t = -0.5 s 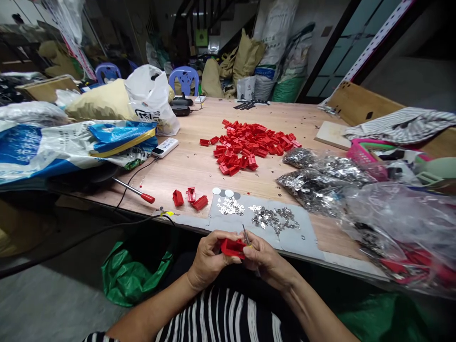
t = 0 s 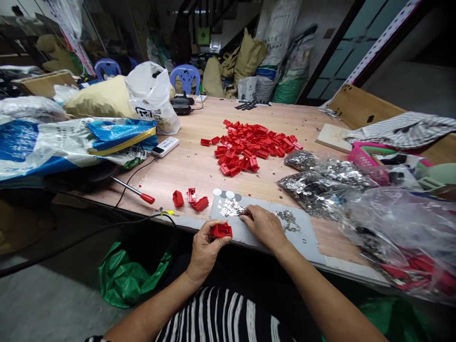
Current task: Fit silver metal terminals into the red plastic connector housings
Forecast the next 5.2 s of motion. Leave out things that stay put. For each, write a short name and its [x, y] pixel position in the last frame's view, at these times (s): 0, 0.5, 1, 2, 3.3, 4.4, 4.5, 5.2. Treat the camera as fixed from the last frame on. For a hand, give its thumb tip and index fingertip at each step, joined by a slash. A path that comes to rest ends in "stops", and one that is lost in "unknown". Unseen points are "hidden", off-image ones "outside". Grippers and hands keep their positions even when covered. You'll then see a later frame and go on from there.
small yellow-handled screwdriver: [249, 232] [249, 225] [247, 238] [234, 234] [229, 231] [236, 230] [235, 234] [238, 234]
red plastic connector housing: [222, 231] [223, 226] [229, 230] [220, 224] [217, 223] [214, 222] [217, 225] [225, 231]
left hand: [230, 236]/[224, 223] [228, 229]/[222, 211] [232, 232]/[231, 214] [226, 231]/[223, 212] [223, 231]/[226, 216] [221, 224]/[217, 215] [219, 221]/[215, 221] [222, 221]/[225, 224]
right hand: [245, 215]/[246, 216] [241, 224]/[241, 225] [242, 240]/[238, 242] [232, 237]/[224, 232] [232, 232]/[225, 230] [237, 233]/[230, 224] [237, 234]/[228, 220] [236, 236]/[226, 229]

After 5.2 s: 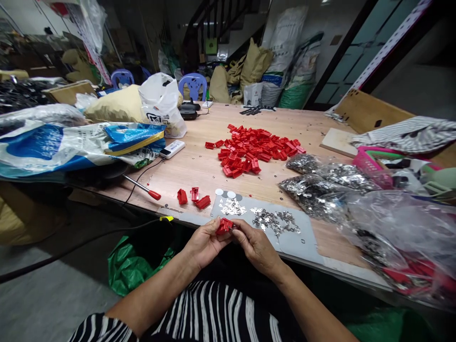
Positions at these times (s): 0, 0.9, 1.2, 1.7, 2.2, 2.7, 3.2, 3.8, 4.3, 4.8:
small yellow-handled screwdriver: [236, 229] hidden hidden hidden [246, 250] [304, 235] [302, 235] [304, 243] [308, 243] [254, 241]
red plastic connector housing: [224, 227] [196, 210] [196, 207] [196, 201] stops
red plastic connector housing: hidden hidden hidden [239, 175] [234, 234] [236, 241] [238, 243] [235, 237] [235, 235] [236, 240]
left hand: [221, 217]/[225, 220] [197, 211]/[199, 206] [200, 220]/[205, 211] [205, 220]/[210, 210] [230, 240]/[237, 230] [238, 246]/[237, 235] [239, 249]/[238, 237] [237, 243]/[235, 232] [238, 241]/[236, 228] [241, 245]/[242, 232]
right hand: [234, 230]/[225, 224] [248, 201]/[244, 197] [236, 186]/[233, 180] [237, 188]/[233, 180] [235, 253]/[226, 237] [299, 233]/[296, 231] [294, 233]/[292, 232] [298, 239]/[293, 236] [294, 236]/[292, 235] [250, 239]/[246, 239]

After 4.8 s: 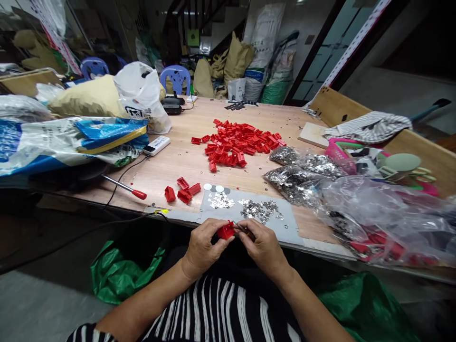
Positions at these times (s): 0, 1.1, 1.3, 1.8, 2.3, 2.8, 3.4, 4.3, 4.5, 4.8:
small yellow-handled screwdriver: [243, 230] [243, 230] [243, 230] [239, 224] [236, 219] [233, 214] [231, 224] [225, 222] stops
red plastic connector housing: [226, 231] [228, 239] [228, 239] [214, 220] [214, 219] [215, 216] [217, 220] [213, 215] stops
left hand: [230, 236]/[231, 223] [231, 243]/[234, 232] [231, 246]/[232, 232] [217, 224]/[213, 214] [216, 222]/[214, 212] [215, 217]/[214, 202] [219, 219]/[220, 206] stops
right hand: [239, 229]/[235, 229] [233, 234]/[237, 232] [235, 237]/[236, 232] [238, 203]/[235, 202] [236, 199]/[235, 199] [227, 216]/[224, 217] [226, 229]/[224, 230] [229, 223]/[223, 221] stops

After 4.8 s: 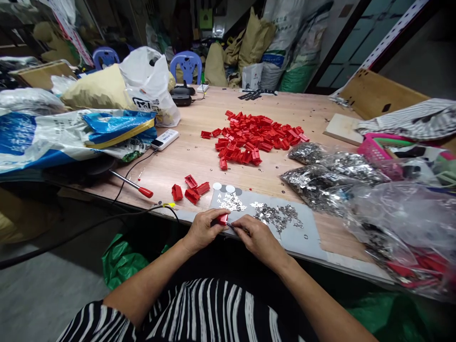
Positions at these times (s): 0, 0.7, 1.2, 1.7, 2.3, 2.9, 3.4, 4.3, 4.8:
small yellow-handled screwdriver: [234, 226] [240, 229] [237, 229] hidden hidden hidden hidden hidden [270, 229]
red plastic connector housing: [222, 219] [215, 219] [221, 224] [195, 210] [188, 203] stops
red plastic connector housing: [223, 164] [223, 164] [223, 164] [223, 164] [223, 164] [222, 160] [211, 223] [221, 243] [224, 244]
left hand: [227, 226]/[231, 212] [220, 219]/[218, 212] [216, 217]/[220, 218] [199, 208]/[196, 206] [190, 209]/[184, 194] [197, 216]/[196, 204] [214, 222]/[216, 213] [226, 243]/[219, 228] [230, 244]/[223, 228]
right hand: [236, 227]/[230, 227] [240, 230]/[231, 221] [235, 232]/[223, 221] [232, 200]/[225, 197] [222, 174]/[218, 166] [222, 173]/[217, 168] [219, 250]/[207, 244] [261, 220]/[263, 222] [269, 230]/[264, 222]

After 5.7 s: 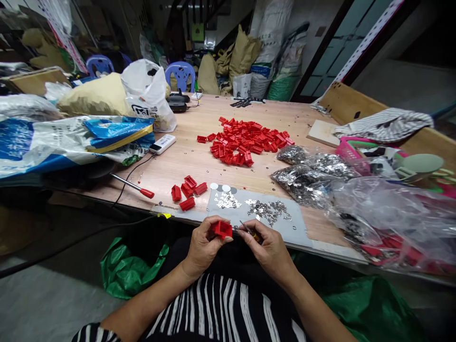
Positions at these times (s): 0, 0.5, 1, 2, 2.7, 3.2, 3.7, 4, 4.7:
small yellow-handled screwdriver: [249, 230] [252, 229] [246, 234] [250, 235] [250, 232] [246, 234] [238, 222] [234, 215] [224, 201]
red plastic connector housing: [222, 230] [228, 234] [230, 241] [235, 254] [232, 240] [232, 242] [213, 224] [209, 223] [206, 217]
left hand: [232, 238]/[226, 222] [227, 226]/[233, 219] [227, 227]/[234, 236] [234, 236]/[234, 238] [236, 245]/[238, 231] [235, 250]/[237, 236] [217, 228]/[214, 217] [213, 228]/[210, 217] [210, 221]/[207, 205]
right hand: [242, 231]/[241, 232] [246, 230]/[242, 230] [243, 235]/[235, 235] [239, 242]/[246, 241] [238, 235]/[243, 233] [239, 242]/[235, 231] [224, 201]/[223, 201] [218, 193]/[219, 193] [218, 205]/[218, 206]

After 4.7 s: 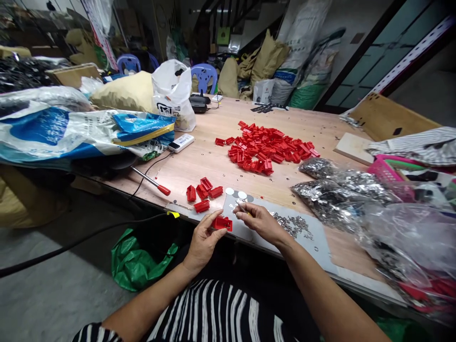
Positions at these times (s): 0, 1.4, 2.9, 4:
small yellow-handled screwdriver: [242, 210] [245, 233] [244, 232] [247, 230]
red plastic connector housing: [223, 224] [234, 225] [232, 225] [235, 229]
left hand: [226, 229]/[223, 211] [238, 232]/[243, 217] [238, 233]/[238, 220] [233, 222]/[235, 224]
right hand: [235, 213]/[234, 214] [249, 235]/[243, 231] [248, 233]/[241, 232] [247, 231]/[237, 229]

